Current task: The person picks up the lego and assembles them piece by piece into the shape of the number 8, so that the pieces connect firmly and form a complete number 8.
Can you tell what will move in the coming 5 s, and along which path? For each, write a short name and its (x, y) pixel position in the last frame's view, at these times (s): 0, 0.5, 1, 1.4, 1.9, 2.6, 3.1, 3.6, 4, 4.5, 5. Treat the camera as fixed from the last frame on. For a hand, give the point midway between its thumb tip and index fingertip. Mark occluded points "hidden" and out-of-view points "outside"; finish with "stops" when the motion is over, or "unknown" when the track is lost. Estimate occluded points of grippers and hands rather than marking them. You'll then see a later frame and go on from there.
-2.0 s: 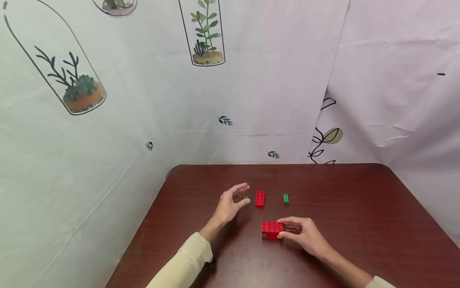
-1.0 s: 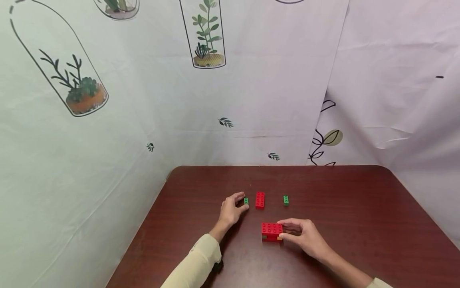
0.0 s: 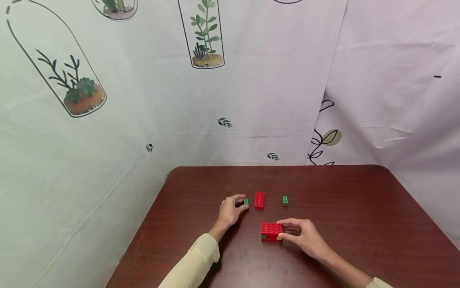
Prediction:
small green lego brick: (246, 202) (247, 203) (253, 210) (258, 217) (262, 224) stops
left hand: (244, 203) (245, 203) (251, 210) (257, 219) (262, 225) (262, 228) stops

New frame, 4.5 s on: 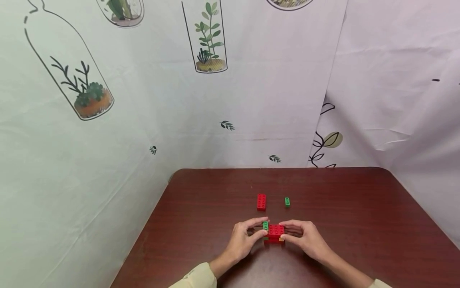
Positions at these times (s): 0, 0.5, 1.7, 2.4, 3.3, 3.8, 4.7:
small green lego brick: (287, 202) (287, 202) (287, 202) (287, 202) (287, 201) (287, 204) (284, 217)
right hand: (278, 234) (278, 234) (285, 202) (286, 201) (286, 202) (285, 205) (281, 219)

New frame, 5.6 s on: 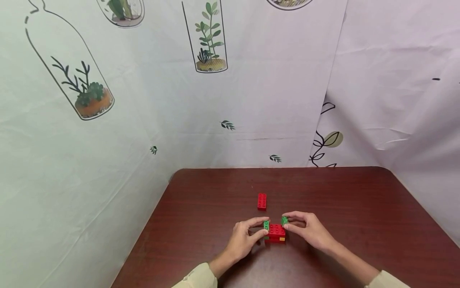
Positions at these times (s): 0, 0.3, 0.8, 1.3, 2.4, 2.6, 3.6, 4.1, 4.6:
left hand: (267, 229) (267, 229) (267, 228) (266, 228) (266, 229) (266, 228) (266, 225) (253, 199) (256, 200)

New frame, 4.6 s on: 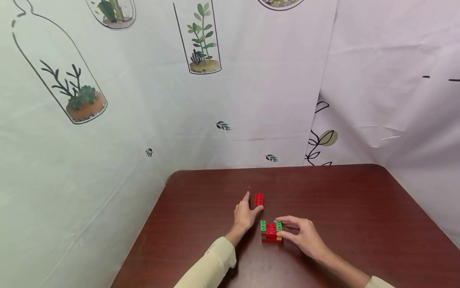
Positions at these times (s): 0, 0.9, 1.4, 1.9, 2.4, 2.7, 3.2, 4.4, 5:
red lego brick: (259, 201) (259, 200) (259, 199) (260, 202) (261, 207) (261, 210) (266, 214) (270, 221) (270, 223)
left hand: (253, 200) (256, 201) (255, 201) (256, 204) (256, 213) (256, 216) (259, 220) (264, 224) (264, 226)

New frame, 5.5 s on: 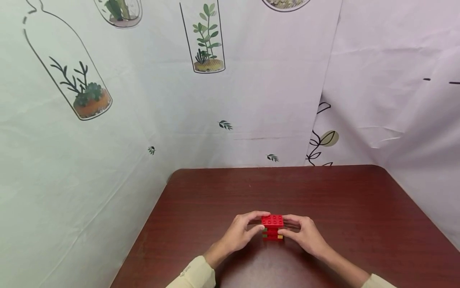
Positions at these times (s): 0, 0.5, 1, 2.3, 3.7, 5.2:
red lego brick: (272, 222) (273, 221) (272, 221) (272, 221) (273, 221) (273, 211)

